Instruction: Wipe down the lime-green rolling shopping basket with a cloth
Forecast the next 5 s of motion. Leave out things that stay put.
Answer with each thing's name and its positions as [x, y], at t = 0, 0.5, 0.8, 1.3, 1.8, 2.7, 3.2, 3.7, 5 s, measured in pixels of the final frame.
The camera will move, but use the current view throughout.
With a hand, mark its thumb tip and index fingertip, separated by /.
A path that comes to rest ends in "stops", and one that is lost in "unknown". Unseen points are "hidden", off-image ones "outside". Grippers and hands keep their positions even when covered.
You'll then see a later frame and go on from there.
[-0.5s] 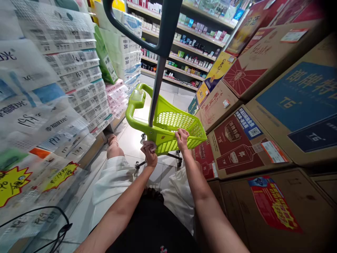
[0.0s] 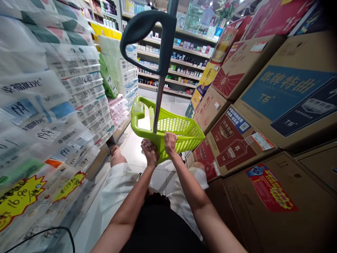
lime-green rolling shopping basket: [168, 134] [168, 135] [167, 133] [169, 131] [170, 129] [170, 128] [172, 129] [172, 127] [172, 132]
pinkish-brown cloth: [147, 148] [143, 145] [135, 142] [153, 137] [163, 138] [152, 133] [163, 128] [166, 120] [153, 124]
right hand: [166, 134]/[163, 134] [167, 136]/[164, 139] [170, 137]/[167, 139] [180, 135]/[175, 137] [182, 141]/[181, 136] [177, 135]/[171, 139] [180, 133]/[179, 138] [177, 129]/[178, 132] [193, 136]/[192, 140]

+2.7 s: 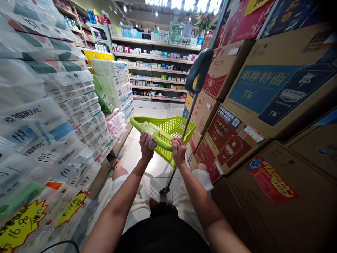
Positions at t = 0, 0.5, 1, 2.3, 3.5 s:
pinkish-brown cloth: [150, 143] [159, 136] [162, 128] [150, 134] [155, 149]
left hand: [153, 142]/[149, 136] [161, 137]/[164, 133] [168, 126]/[164, 127] [160, 130]/[154, 134] [160, 150]/[159, 146]
right hand: [174, 141]/[169, 145] [176, 139]/[176, 143] [174, 136]/[175, 138] [190, 140]/[190, 144] [174, 136]/[174, 135]

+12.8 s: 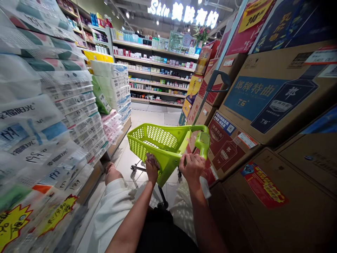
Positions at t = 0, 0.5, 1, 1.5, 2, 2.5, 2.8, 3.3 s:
pinkish-brown cloth: [153, 161] [149, 152] [151, 157] [158, 157] [146, 151] [155, 154] [157, 163] [160, 169]
left hand: [153, 158]/[152, 159] [148, 151]/[147, 152] [149, 152]/[148, 152] [161, 158]/[161, 157] [148, 147]/[147, 149] [156, 154]/[154, 153] [157, 163]/[156, 161] [164, 170]/[164, 167]

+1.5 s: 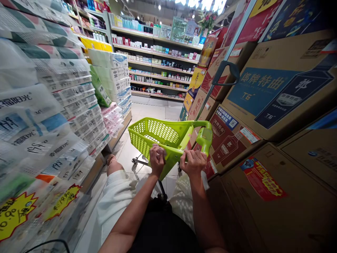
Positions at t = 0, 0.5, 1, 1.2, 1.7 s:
pinkish-brown cloth: [157, 151] [146, 145] [154, 148] [156, 157] [159, 163]
left hand: [160, 152]/[160, 151] [147, 141]/[147, 143] [156, 148]/[153, 147] [157, 157]/[156, 155] [164, 164]/[163, 161]

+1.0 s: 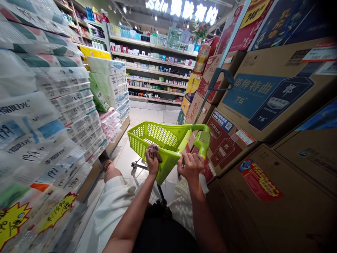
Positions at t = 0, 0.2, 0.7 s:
pinkish-brown cloth: [153, 152] [155, 161] [158, 167]
left hand: [155, 152]/[152, 151] [156, 160]/[155, 159] [163, 168]/[163, 165]

